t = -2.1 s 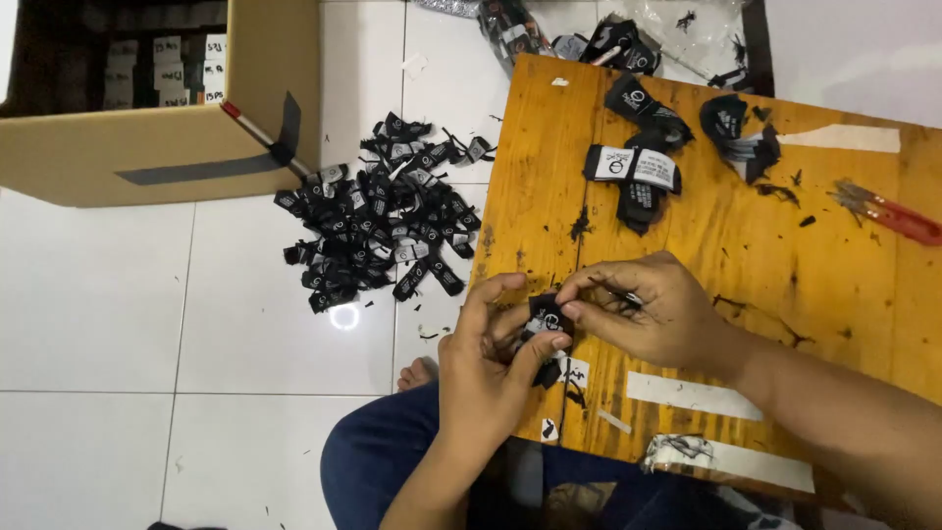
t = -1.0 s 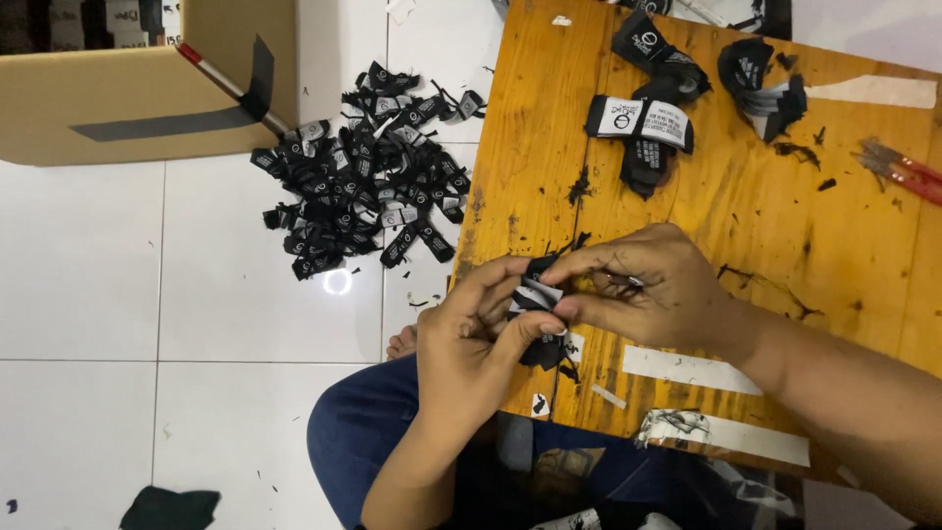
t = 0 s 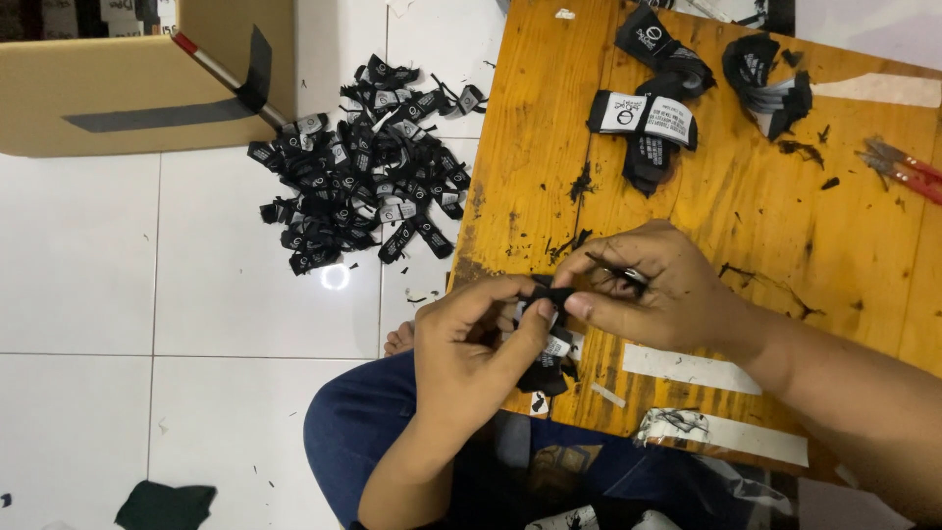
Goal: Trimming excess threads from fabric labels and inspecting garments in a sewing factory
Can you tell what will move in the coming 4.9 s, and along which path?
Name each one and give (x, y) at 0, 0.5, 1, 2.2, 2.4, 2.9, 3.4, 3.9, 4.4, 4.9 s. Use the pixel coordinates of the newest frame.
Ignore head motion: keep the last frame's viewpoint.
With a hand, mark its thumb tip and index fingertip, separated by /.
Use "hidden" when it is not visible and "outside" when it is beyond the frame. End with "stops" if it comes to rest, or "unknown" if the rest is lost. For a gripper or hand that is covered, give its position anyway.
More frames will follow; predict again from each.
stack of black fabric labels: (542, 333) (529, 331) (520, 327) stops
small black thread snips: (621, 272) (618, 273) (573, 291) stops
right hand: (563, 306)/(550, 293) (576, 303)/(554, 298) (576, 279)/(575, 319) (571, 272)/(610, 318) (572, 272)/(602, 319) (570, 271)/(603, 320) (571, 271)/(617, 317) stops

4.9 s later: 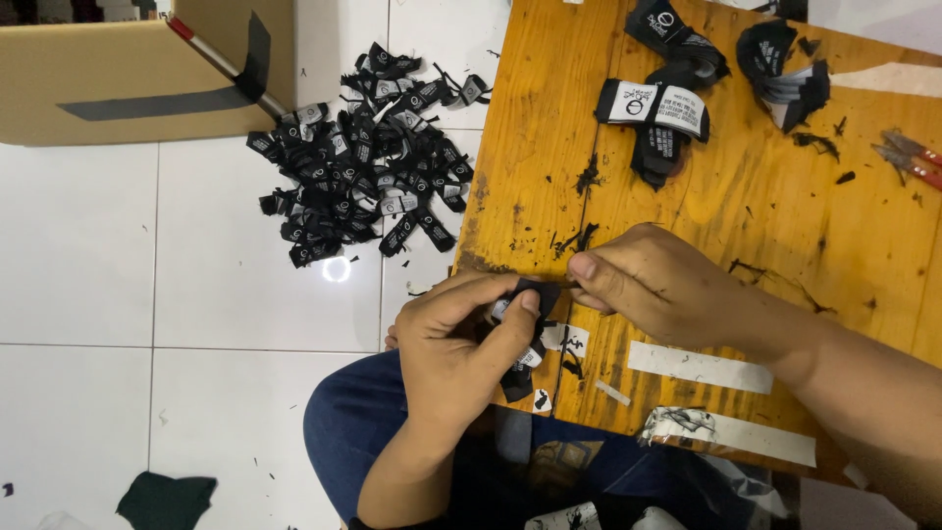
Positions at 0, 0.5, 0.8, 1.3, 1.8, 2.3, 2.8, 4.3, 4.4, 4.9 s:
stack of black fabric labels: (520, 327) (523, 327) (522, 327) (523, 327) (525, 328) (532, 331) (532, 330) (538, 333) (537, 332) (543, 315)
small black thread snips: (574, 286) (573, 285) (574, 285) (573, 284) (574, 285) (572, 286) (572, 286) (570, 288) (573, 281) (637, 279)
left hand: (532, 298)/(530, 283) (537, 299)/(534, 284) (537, 299)/(535, 284) (537, 299)/(535, 284) (538, 297)/(536, 282) (545, 301)/(543, 285) (545, 300)/(546, 287) (551, 300)/(550, 290) (549, 301)/(550, 288) (517, 289)/(539, 260)
right hand: (577, 269)/(618, 317) (574, 270)/(618, 315) (573, 271)/(619, 315) (572, 267)/(620, 314) (574, 267)/(619, 316) (572, 271)/(617, 315) (572, 267)/(618, 317) (567, 271)/(618, 315) (579, 261)/(606, 313) (561, 321)/(557, 286)

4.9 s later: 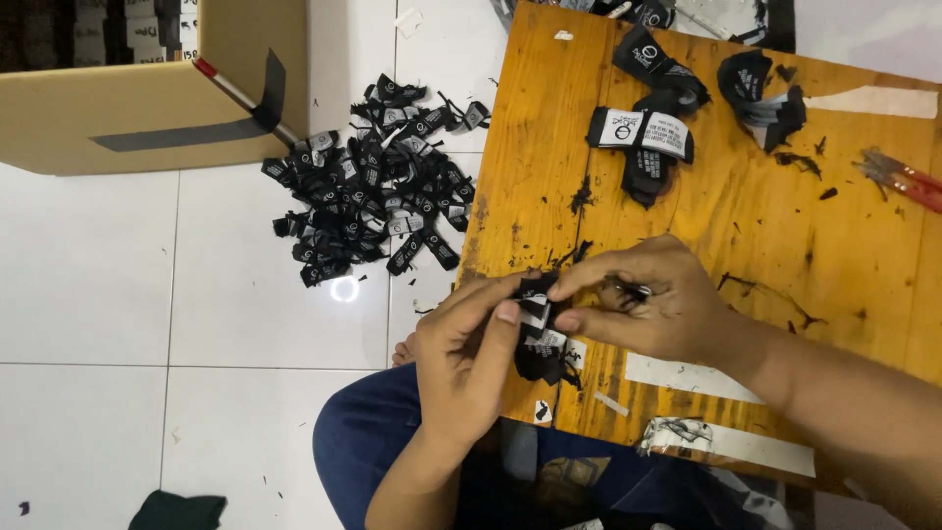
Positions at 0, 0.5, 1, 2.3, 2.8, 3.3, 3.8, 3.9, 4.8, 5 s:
stack of black fabric labels: (539, 327) (546, 327) (552, 320) (520, 326) (496, 317) (501, 319) stops
small black thread snips: (627, 291) (622, 290) (619, 272) (627, 282) (601, 288) (565, 299) stops
left hand: (513, 301)/(534, 275) (527, 312)/(541, 278) (540, 321)/(532, 265) (528, 328)/(552, 310) (527, 308)/(527, 295) (529, 312)/(523, 295) (533, 310)/(530, 300) stops
right hand: (557, 332)/(552, 299) (552, 322)/(546, 293) (569, 288)/(565, 298) (563, 310)/(558, 302) (608, 265)/(565, 312) (571, 288)/(575, 333) (568, 290)/(588, 334) (565, 291)/(587, 333) (565, 290)/(591, 334) (566, 290)/(595, 335)

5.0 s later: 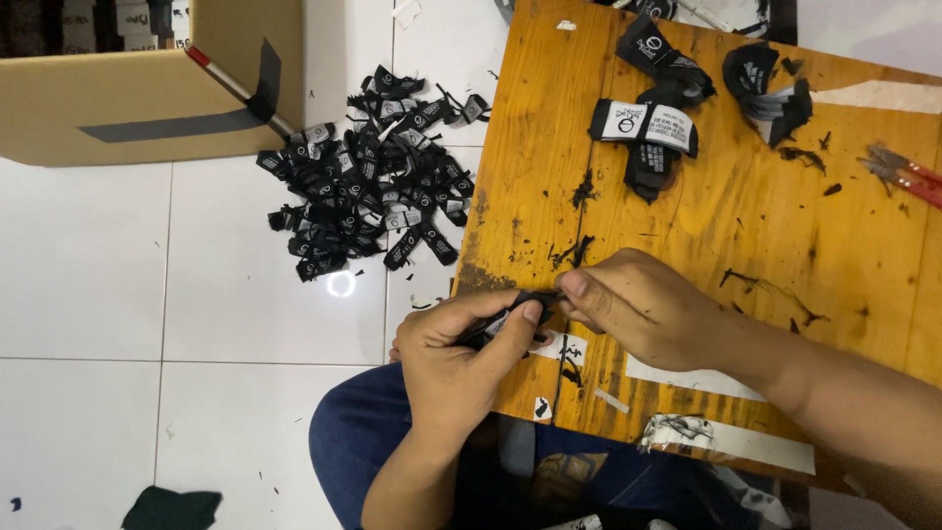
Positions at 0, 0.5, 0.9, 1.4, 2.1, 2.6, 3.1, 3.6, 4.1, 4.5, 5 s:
stack of black fabric labels: (503, 318) (509, 320) (509, 320) (511, 322) (526, 303) (533, 293) (530, 306) (518, 319) stops
small black thread snips: (567, 297) (566, 300) (565, 301) (565, 302) (641, 266) (626, 298) (630, 283) (631, 287) (573, 285) stops
left hand: (535, 308)/(532, 298) (541, 310)/(536, 298) (544, 310)/(539, 298) (548, 313)/(546, 303) (517, 300)/(539, 272) (525, 295)/(532, 265) (537, 307)/(543, 281) (549, 306)/(550, 290) (538, 305)/(540, 284) stops
right hand: (568, 285)/(597, 331) (566, 289)/(597, 333) (567, 288)/(601, 334) (565, 288)/(600, 336) (602, 273)/(596, 283) (555, 304)/(554, 283) (562, 296)/(560, 277) (561, 301)/(555, 288) (583, 268)/(584, 325) (577, 271)/(581, 325) (574, 274)/(581, 325)

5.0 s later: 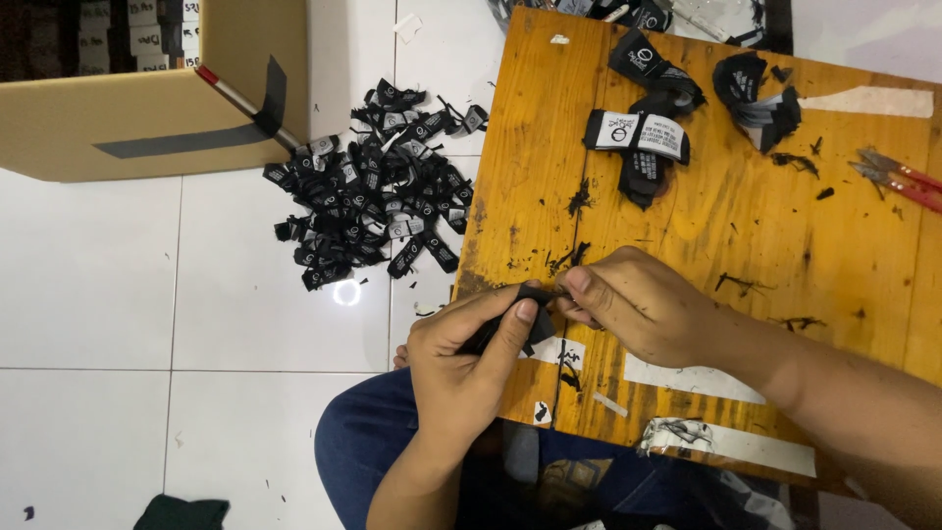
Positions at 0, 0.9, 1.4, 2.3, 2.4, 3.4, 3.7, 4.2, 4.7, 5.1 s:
stack of black fabric labels: (509, 321) (509, 321) (510, 323) (515, 325) (515, 325) (525, 311) (522, 299) (528, 305) (526, 315) (529, 314)
small black thread snips: (567, 294) (567, 295) (567, 295) (567, 299) (567, 299) (625, 277) (623, 278) (626, 268) (621, 256) (635, 232)
left hand: (531, 309)/(532, 289) (532, 308)/(533, 288) (533, 310)/(536, 287) (539, 313)/(541, 287) (541, 312)/(541, 290) (507, 303)/(526, 260) (532, 305)/(521, 255) (548, 313)/(528, 270) stops
right hand: (568, 280)/(577, 329) (569, 281)/(587, 329) (569, 278)/(593, 331) (567, 282)/(603, 330) (566, 286)/(605, 332) (554, 338)/(560, 300) (554, 308)/(551, 288) (562, 296)/(554, 286) (566, 313)/(560, 283) (584, 242)/(588, 266)

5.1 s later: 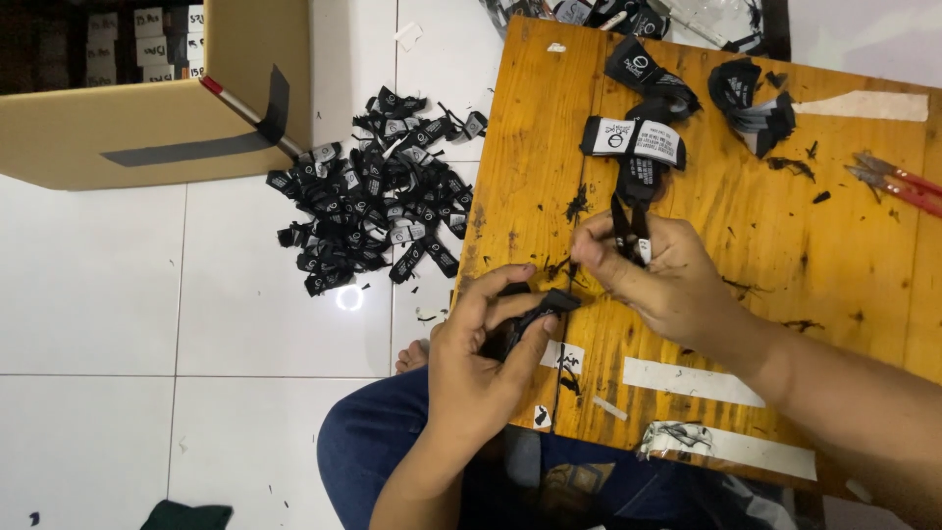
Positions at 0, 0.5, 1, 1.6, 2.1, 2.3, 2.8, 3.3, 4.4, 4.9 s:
stack of black fabric labels: (527, 318) (531, 321) (522, 313) (524, 312) (520, 313) (522, 315) (516, 321) (517, 301) outside outside
small black thread snips: (631, 236) (620, 261) (623, 256) (618, 256) (658, 213) (634, 245) (611, 302) (614, 306) outside outside
left hand: (551, 323)/(529, 274) (555, 326)/(542, 277) (544, 318)/(518, 274) (543, 315)/(520, 278) (520, 306)/(495, 273) (501, 297)/(490, 259) (485, 292)/(506, 269) (495, 303)/(491, 263) outside outside
right hand: (581, 247)/(586, 270) (566, 287)/(565, 301) (567, 309)/(562, 294) (580, 270)/(598, 296) (625, 233)/(622, 278) (562, 285)/(568, 251) (548, 345)/(543, 313) (558, 338)/(562, 332) outside outside

